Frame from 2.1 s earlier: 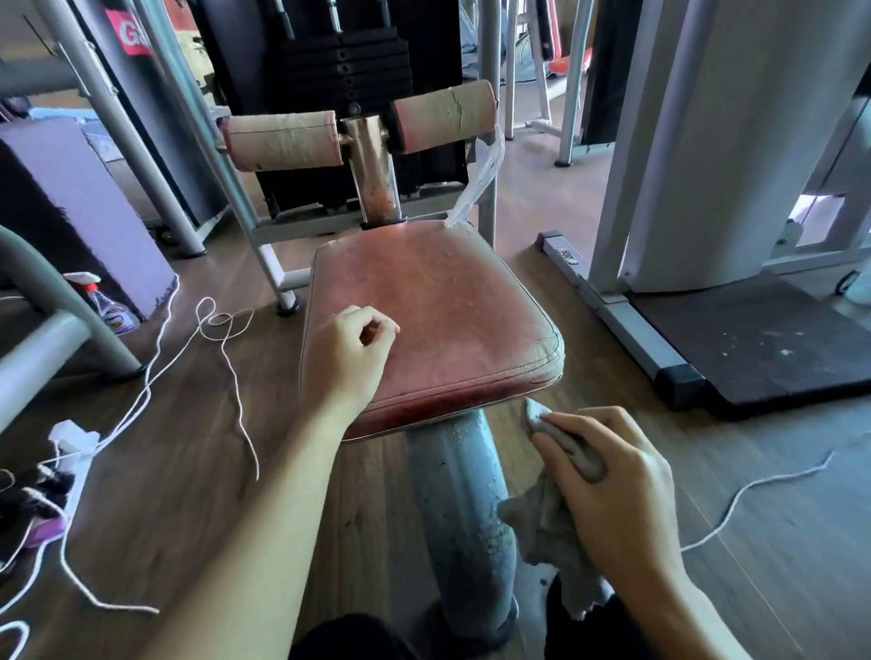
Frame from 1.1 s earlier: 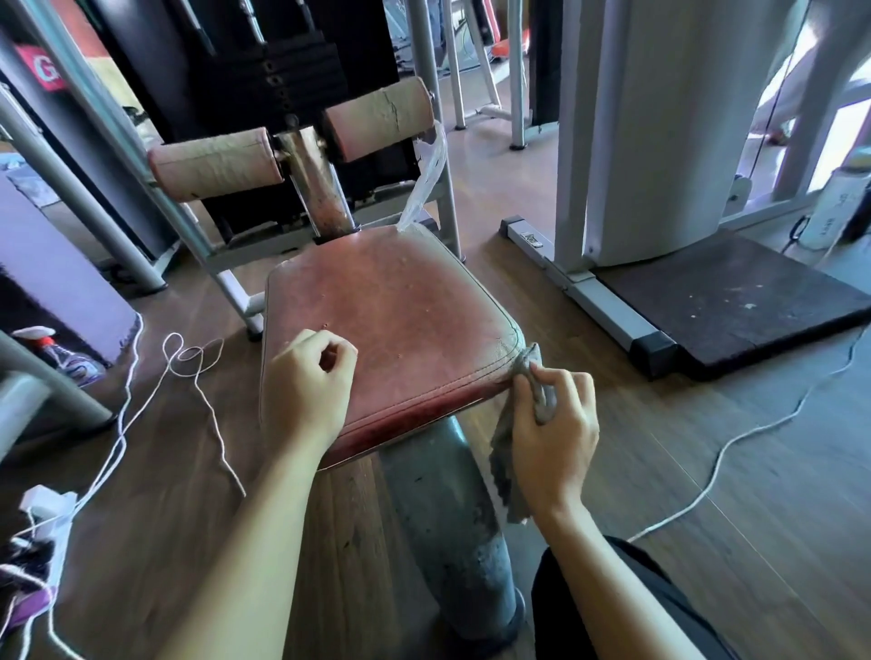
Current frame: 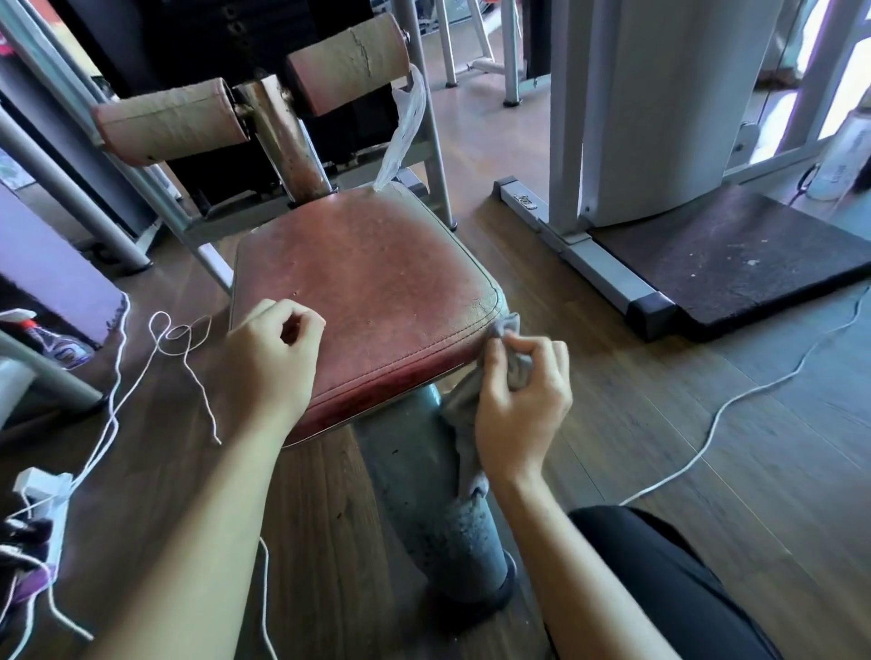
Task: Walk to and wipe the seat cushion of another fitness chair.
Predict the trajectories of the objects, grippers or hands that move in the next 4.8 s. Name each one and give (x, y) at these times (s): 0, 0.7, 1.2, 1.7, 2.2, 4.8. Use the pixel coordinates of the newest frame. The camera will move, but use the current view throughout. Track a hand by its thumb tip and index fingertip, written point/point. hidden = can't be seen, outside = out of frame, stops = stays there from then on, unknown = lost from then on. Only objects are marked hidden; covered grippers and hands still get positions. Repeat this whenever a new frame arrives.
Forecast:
grey cleaning cloth: (474, 401) (483, 386) (484, 395) (507, 365) (472, 331) (500, 261)
left hand: (306, 316)/(319, 330) (315, 316)/(319, 330) (321, 322)/(326, 329) (314, 325)/(323, 326) (336, 318)/(321, 315) (423, 266)/(400, 265)
right hand: (487, 348)/(491, 357) (488, 330)/(494, 336) (496, 330)/(502, 337) (494, 336)/(501, 341) (393, 263)/(398, 266) (445, 223)/(439, 228)

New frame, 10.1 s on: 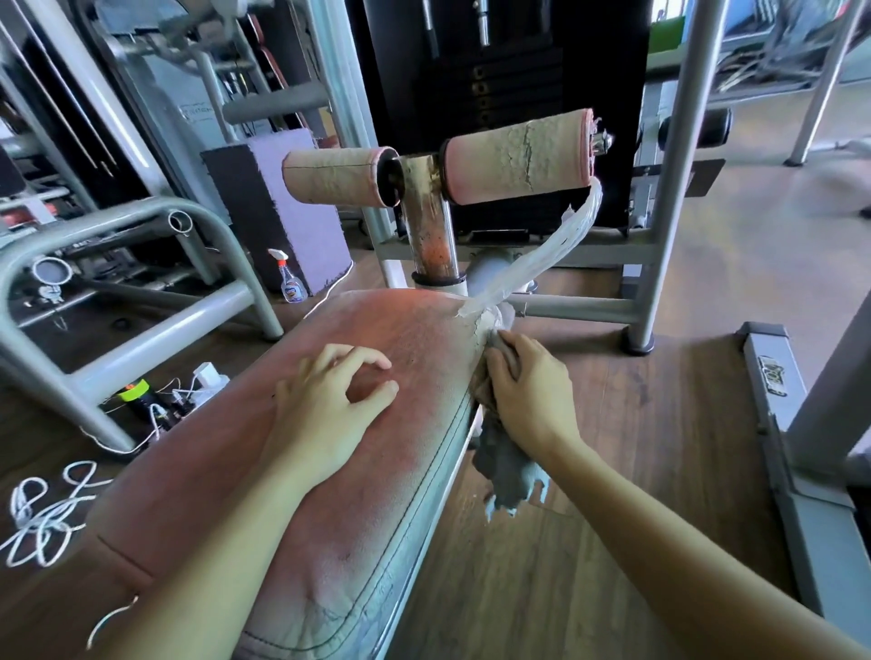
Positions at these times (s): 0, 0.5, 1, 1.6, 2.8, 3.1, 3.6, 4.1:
grey cleaning cloth: (501, 442) (485, 416) (418, 345) (420, 344) (493, 319) (496, 324) (435, 302) (409, 302)
right hand: (497, 348)/(489, 345) (387, 331)/(395, 325) (398, 331)/(382, 310) (409, 328)/(397, 318) (430, 277)/(434, 293) (429, 278)/(434, 293) (382, 273)/(389, 287) (353, 275)/(356, 288)

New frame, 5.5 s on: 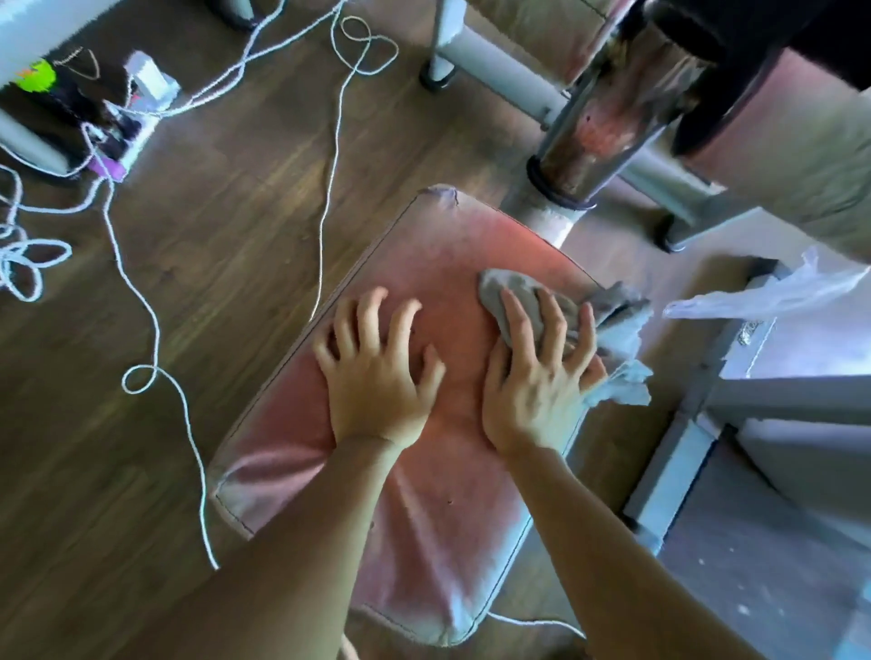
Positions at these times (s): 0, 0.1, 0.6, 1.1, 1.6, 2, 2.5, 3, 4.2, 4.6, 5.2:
grey cleaning cloth: (578, 327) (573, 326) (583, 328) (575, 371) (440, 490) (326, 400) (334, 431) (348, 398) (159, 422) (172, 461) (190, 433)
left hand: (423, 352)/(407, 313) (425, 353)/(410, 316) (412, 300)/(420, 261) (415, 304)/(431, 262) (407, 306)/(432, 266) (338, 281)/(370, 295) (410, 416)/(418, 387) (417, 405)/(429, 398) (197, 410)/(213, 395) (212, 437)/(220, 423) (211, 448)/(214, 436)
right hand: (503, 337)/(510, 293) (508, 339)/(515, 296) (507, 337)/(519, 295) (510, 342)/(539, 310) (393, 425)/(453, 415) (380, 410)/(412, 391) (416, 484)/(431, 450) (412, 461)/(428, 441) (288, 454)/(334, 433) (259, 464)/(321, 438) (290, 446)/(322, 431)

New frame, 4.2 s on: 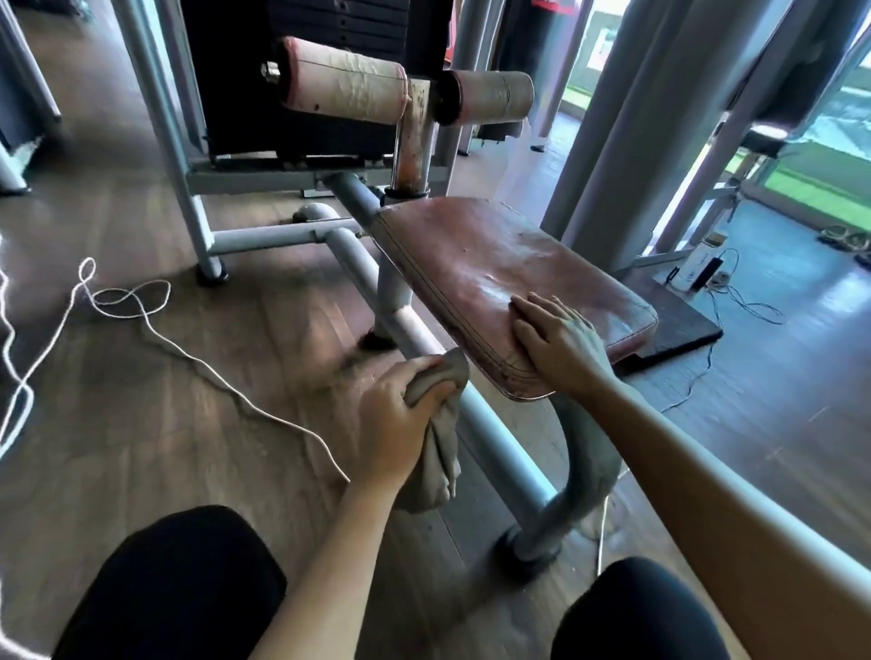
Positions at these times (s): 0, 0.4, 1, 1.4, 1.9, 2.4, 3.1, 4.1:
grey cleaning cloth: (435, 435) (478, 430) (468, 386) (436, 343) (447, 379) (438, 373) (410, 343) (374, 301)
left hand: (449, 379)/(446, 358) (476, 380)/(472, 358) (485, 380)/(481, 361) (455, 340)/(453, 326) (449, 325)/(445, 319) (454, 329)/(448, 321) (415, 287)/(415, 284) (376, 236)/(367, 234)
right hand: (517, 319)/(513, 296) (521, 322)/(514, 299) (513, 311)/(508, 302) (477, 282)/(462, 268) (476, 283)/(465, 267) (474, 275)/(463, 268) (451, 252)/(438, 239) (447, 253)/(438, 237)

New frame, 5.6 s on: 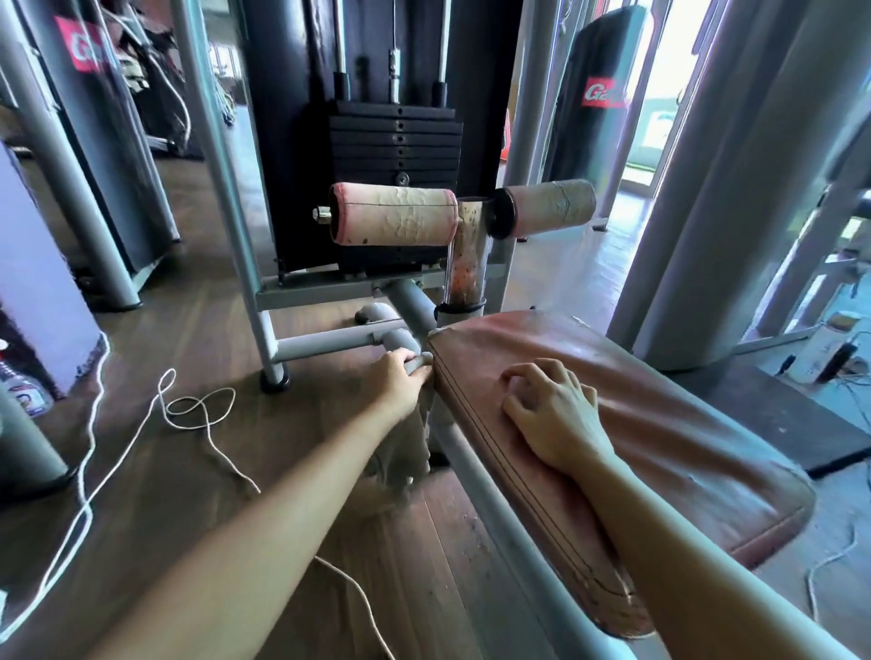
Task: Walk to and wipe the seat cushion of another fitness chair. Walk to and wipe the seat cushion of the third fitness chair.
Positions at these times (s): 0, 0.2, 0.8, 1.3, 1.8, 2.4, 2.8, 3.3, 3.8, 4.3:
grey cleaning cloth: (406, 435) (420, 436) (509, 432) (636, 482) (616, 488) (592, 509) (641, 529) hidden hidden hidden
left hand: (428, 365)/(420, 365) (446, 364)/(442, 370) (559, 410)/(550, 369) (649, 402)/(633, 423) (522, 399)/(533, 395) (514, 396)/(523, 382) (526, 392)/(516, 401) unknown
right hand: (510, 391)/(506, 374) (529, 415)/(528, 383) (662, 439)/(655, 402) (711, 415)/(673, 394) (640, 403)/(629, 389) (570, 438)/(578, 400) (594, 450)/(613, 424) unknown

